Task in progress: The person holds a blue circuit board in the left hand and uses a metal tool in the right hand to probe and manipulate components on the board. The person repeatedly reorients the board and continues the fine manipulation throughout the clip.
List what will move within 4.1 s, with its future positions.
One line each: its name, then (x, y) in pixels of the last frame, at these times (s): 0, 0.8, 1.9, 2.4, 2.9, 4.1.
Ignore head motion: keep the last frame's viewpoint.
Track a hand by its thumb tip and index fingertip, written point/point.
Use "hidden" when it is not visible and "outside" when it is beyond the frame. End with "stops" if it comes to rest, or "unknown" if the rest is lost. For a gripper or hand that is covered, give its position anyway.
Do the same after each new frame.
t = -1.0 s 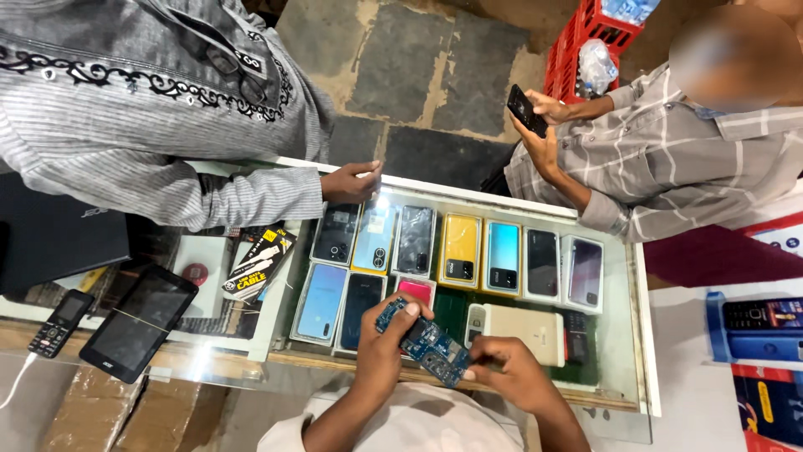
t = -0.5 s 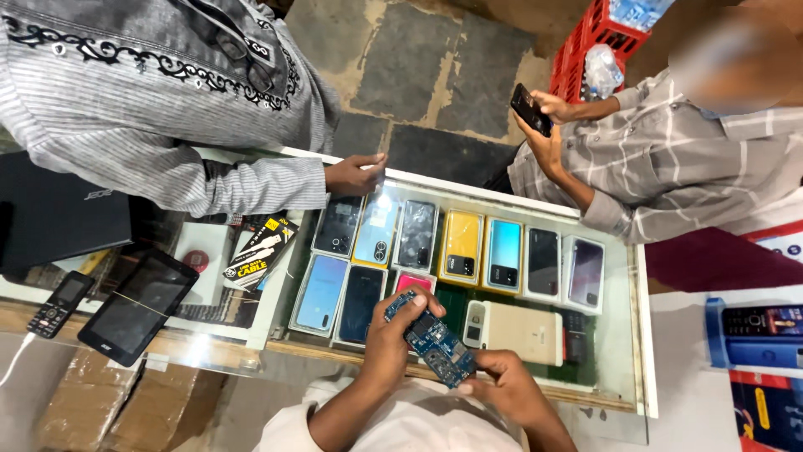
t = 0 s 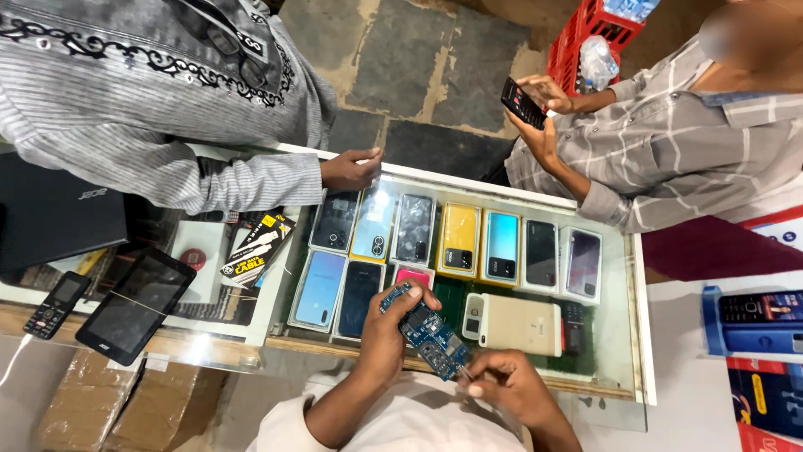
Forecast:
blue circuit board: (428, 334) (423, 335) (417, 345) (439, 361) (448, 359) (453, 390)
metal tweezers: (474, 374) (469, 374) (477, 360) (522, 319) (526, 324) (539, 368)
left hand: (415, 289)/(429, 303) (413, 288)/(426, 305) (400, 297)/(415, 313) (448, 318)/(451, 329) (477, 356)/(470, 358) (465, 384)/(473, 370)
right hand: (467, 389)/(469, 384) (467, 387)/(468, 384) (473, 370)/(472, 366) (509, 347)/(506, 334) (491, 339)/(506, 323) (508, 354)/(513, 350)

